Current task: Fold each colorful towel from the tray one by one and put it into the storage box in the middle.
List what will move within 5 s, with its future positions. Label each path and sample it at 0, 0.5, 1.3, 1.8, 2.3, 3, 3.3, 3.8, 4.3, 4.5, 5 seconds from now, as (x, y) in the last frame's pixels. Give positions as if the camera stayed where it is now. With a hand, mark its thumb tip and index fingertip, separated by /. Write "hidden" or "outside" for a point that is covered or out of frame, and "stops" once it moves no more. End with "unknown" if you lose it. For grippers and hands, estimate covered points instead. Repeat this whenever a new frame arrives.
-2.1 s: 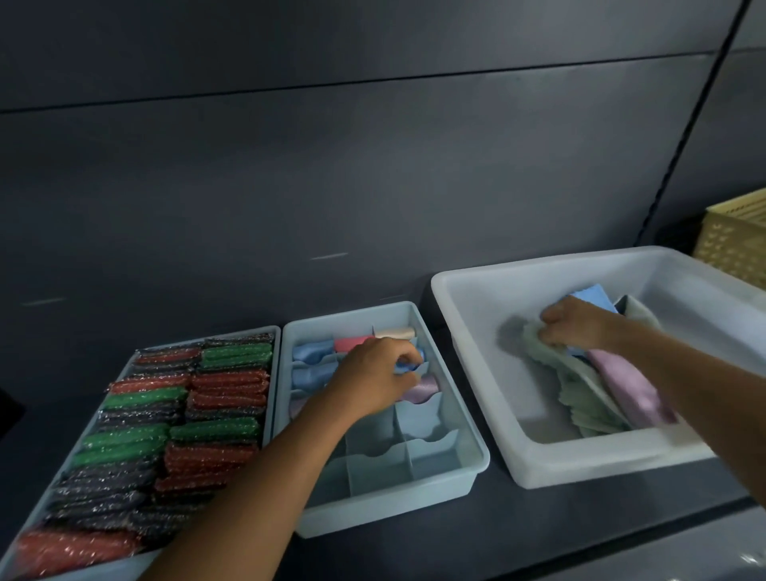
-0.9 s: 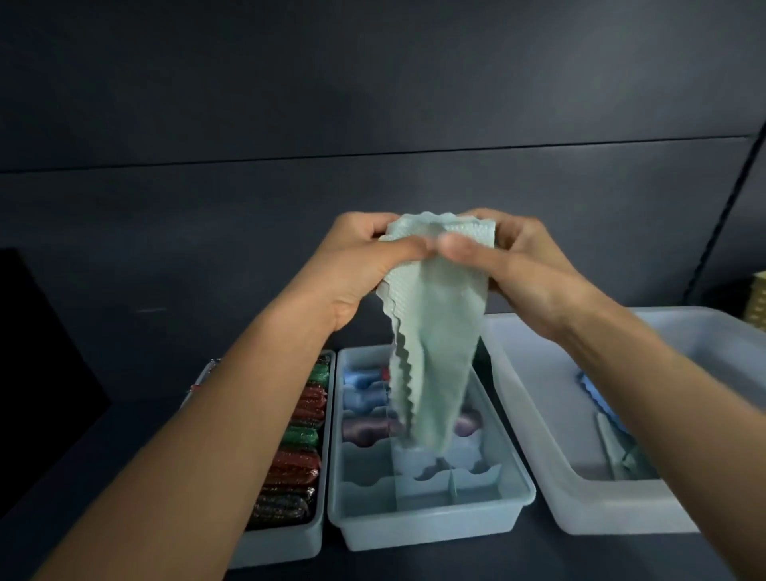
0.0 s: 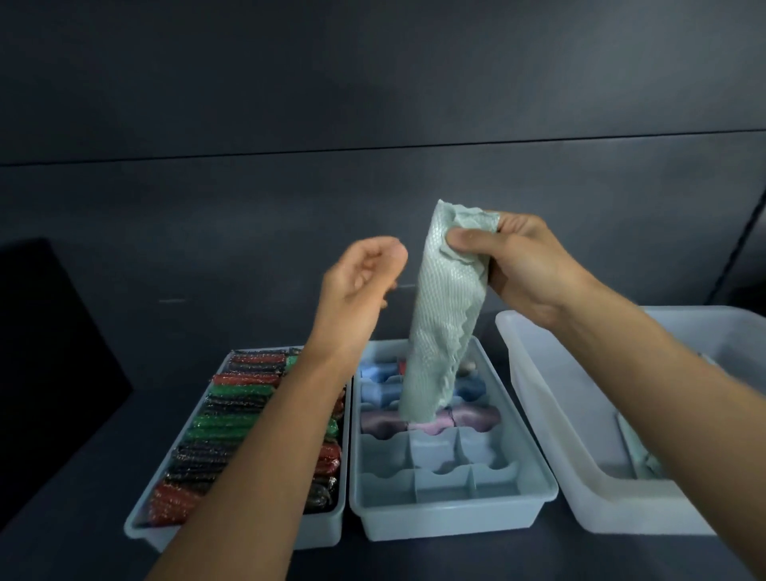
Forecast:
light green towel: (445, 309) (426, 336) (437, 306) (412, 363) (406, 375) (430, 368) (427, 373) (414, 372) (392, 414) (384, 431) (376, 461)
left hand: (397, 248)/(406, 248) (428, 285)/(436, 322) (434, 359)/(436, 358) (392, 332)/(408, 338) (394, 331)/(409, 343) (414, 346)/(421, 336) (390, 320)/(415, 334) (400, 362)/(403, 353) (375, 402)/(381, 403) (373, 439)/(381, 412) (372, 422)/(377, 411)
right hand: (445, 240)/(443, 237) (463, 229)/(422, 252) (429, 224)/(415, 234) (412, 354)/(398, 351) (414, 421)/(390, 362) (442, 344)/(429, 342) (454, 339)/(434, 350) (409, 371)/(405, 360) (395, 402)/(387, 403) (394, 440)/(389, 415) (388, 463)/(385, 447)

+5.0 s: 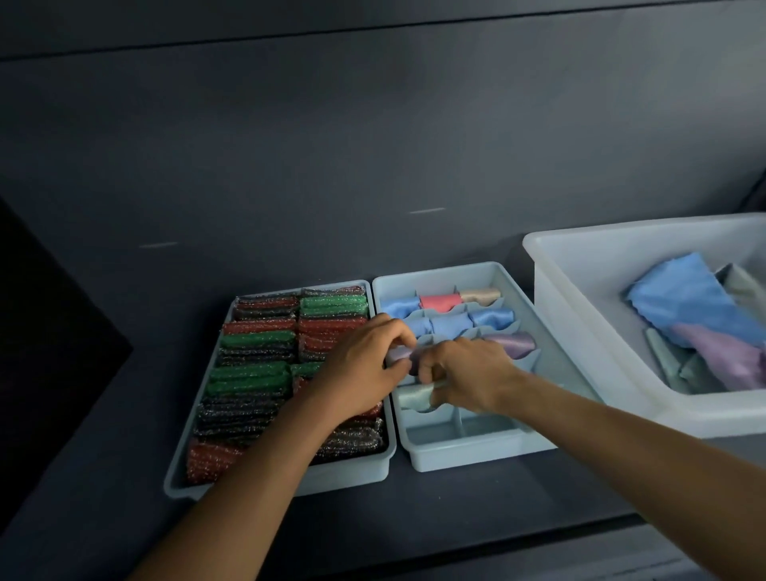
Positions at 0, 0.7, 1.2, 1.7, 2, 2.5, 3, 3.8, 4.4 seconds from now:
light green towel: (415, 397) (445, 395) stops
pink towel: (726, 356) (726, 356) (726, 317) (666, 242) (602, 217) (587, 266) (541, 297) (548, 281) (531, 249)
left hand: (409, 358)/(413, 347) (591, 311)/(591, 303) (656, 292)/(655, 285) (710, 207)/(652, 194) (613, 216)/(525, 248) (581, 216)/(557, 271) (535, 183)/(523, 181) (539, 170)/(521, 193) (540, 169)/(557, 154)
right hand: (427, 397)/(422, 382) (649, 289)/(675, 293) (731, 276)/(752, 298) (721, 177)/(661, 188) (640, 160)/(608, 176) (604, 195)/(602, 175) (622, 185)/(648, 216) (575, 179)/(601, 188) (618, 145)/(613, 121)

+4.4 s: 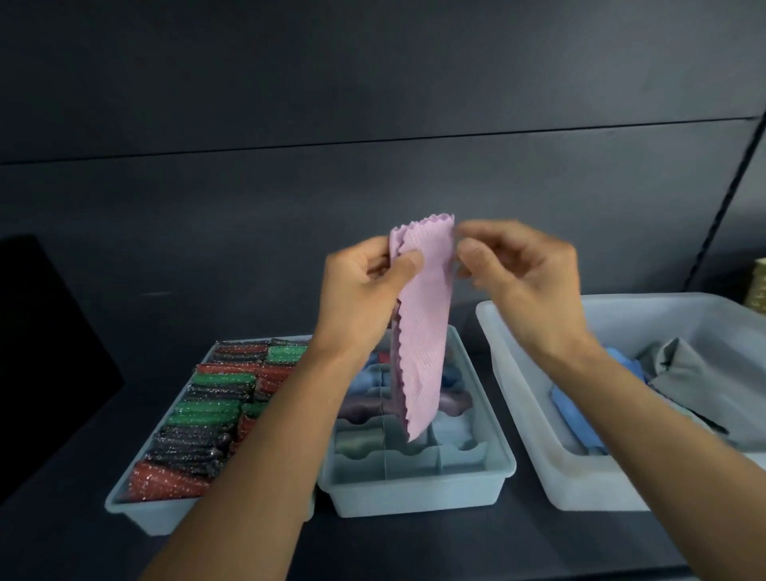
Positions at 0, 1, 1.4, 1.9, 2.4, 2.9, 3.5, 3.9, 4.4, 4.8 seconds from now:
pink towel: (423, 317) (429, 324) (417, 361) (417, 362) (427, 349) (417, 372) (401, 402) (407, 420) (418, 439) (418, 441)
blue towel: (580, 413) (580, 413) (580, 413) (580, 413) (580, 413) (580, 413) (580, 413) (580, 413) (580, 413) (597, 387)
left hand: (417, 257)/(426, 247) (424, 319)/(430, 347) (377, 307)/(410, 327) (412, 323)/(417, 337) (413, 334)/(417, 324) (417, 356)/(421, 354) (384, 389)/(403, 389) (409, 434)/(415, 416) (417, 429)/(406, 428) (431, 437)/(406, 442)
right hand: (459, 244)/(455, 228) (439, 268)/(438, 261) (442, 365)/(429, 361) (431, 341)/(416, 334) (443, 334)/(430, 323) (452, 345)/(421, 330) (436, 386)/(412, 388) (422, 425)/(417, 405) (530, 351)/(534, 348) (614, 451)/(612, 436)

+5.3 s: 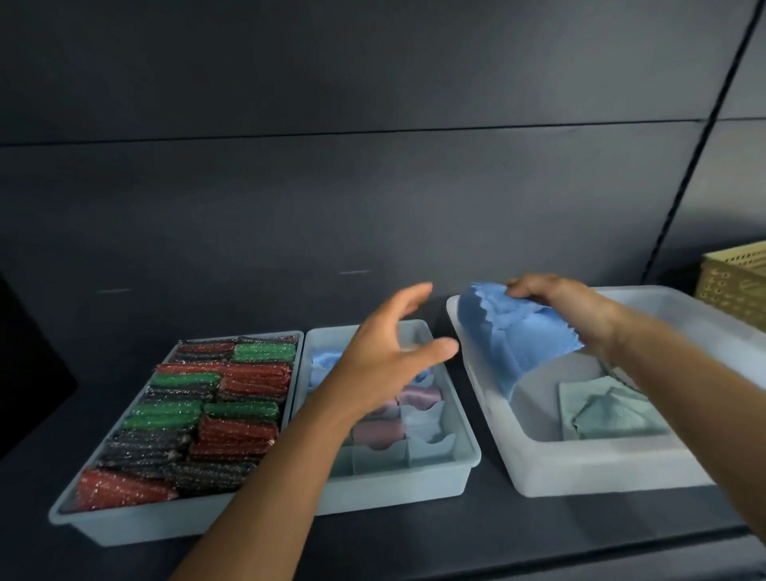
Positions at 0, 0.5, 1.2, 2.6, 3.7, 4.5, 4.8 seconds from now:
blue towel: (515, 333) (412, 297) (414, 318) (402, 292) (382, 360) (410, 347) (409, 362)
left hand: (454, 346)/(435, 285) (413, 272)/(405, 271) (383, 227)/(406, 254) (429, 331)/(421, 345) (377, 310)/(388, 325) (396, 328)/(401, 329) (379, 333)/(391, 328)
right hand: (501, 296)/(497, 308) (472, 245)/(424, 268) (419, 255)/(424, 272) (417, 201)/(406, 197) (408, 381)/(383, 348) (417, 323)/(410, 322) (437, 340)/(416, 343)

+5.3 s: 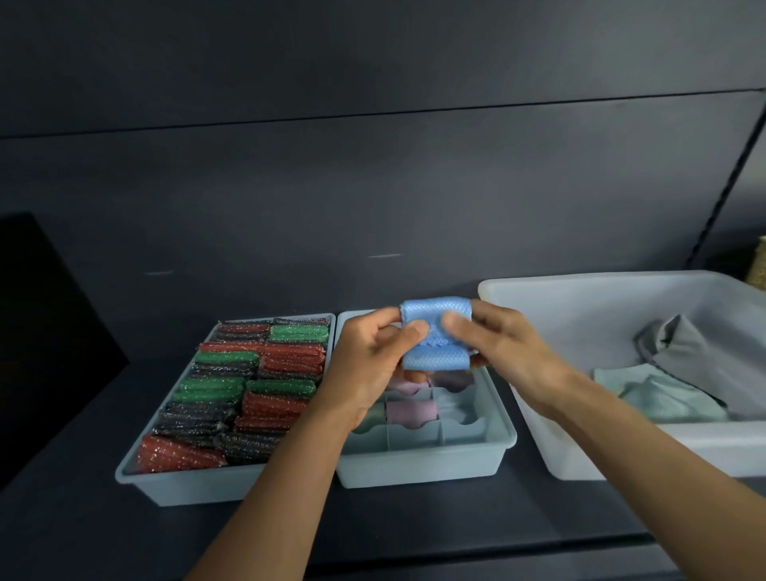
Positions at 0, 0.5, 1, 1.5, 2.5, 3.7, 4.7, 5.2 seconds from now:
blue towel: (436, 335) (442, 339) (455, 364) (472, 409) (463, 409) stops
light green towel: (616, 379) (616, 379) (616, 379) (616, 400) (538, 281) (449, 307) (426, 278) (442, 293)
left hand: (424, 325)/(427, 319) (412, 328)/(436, 334) (455, 383)/(452, 377) (464, 404)/(463, 394) (517, 295)/(507, 290) (419, 217)/(409, 238) (423, 231)/(429, 215) (451, 230)/(440, 236)
right hand: (445, 314)/(432, 317) (464, 322)/(448, 336) (464, 379)/(459, 341) (605, 395)/(585, 380) (549, 268)/(558, 267) (465, 216)/(454, 228) (466, 193)/(428, 212) (423, 207)/(448, 209)

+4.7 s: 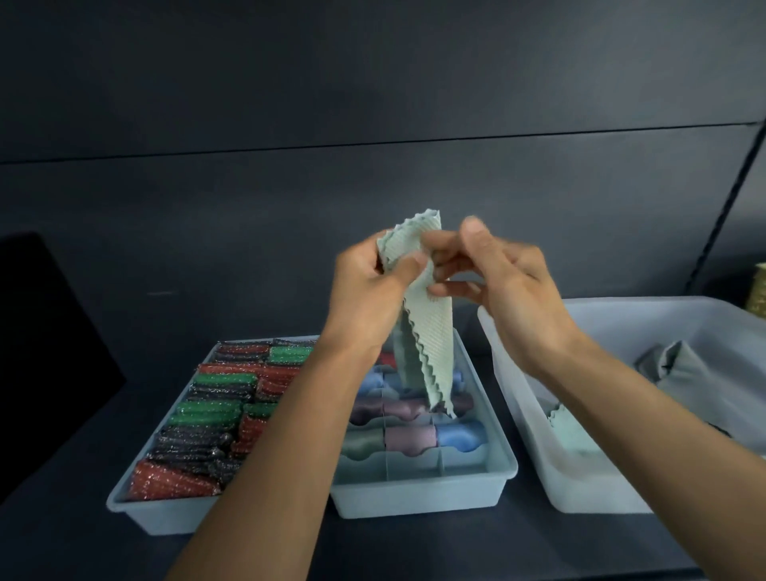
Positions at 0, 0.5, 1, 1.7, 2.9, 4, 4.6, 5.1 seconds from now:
light green towel: (423, 311) (439, 326) (455, 319) (411, 366) (442, 372) (362, 418) (351, 474) (353, 471)
left hand: (421, 258)/(427, 243) (448, 259)/(439, 263) (457, 327)/(465, 348) (384, 315)/(423, 334) (414, 341)/(433, 339) (359, 427)/(361, 414) (342, 434)/(353, 419) (363, 421)/(368, 414)
right hand: (463, 224)/(426, 241) (421, 236)/(446, 238) (453, 214)/(473, 214) (431, 393)/(410, 384) (451, 343)/(444, 349) (376, 418)/(371, 405) (362, 471)/(362, 458) (372, 455)/(384, 475)

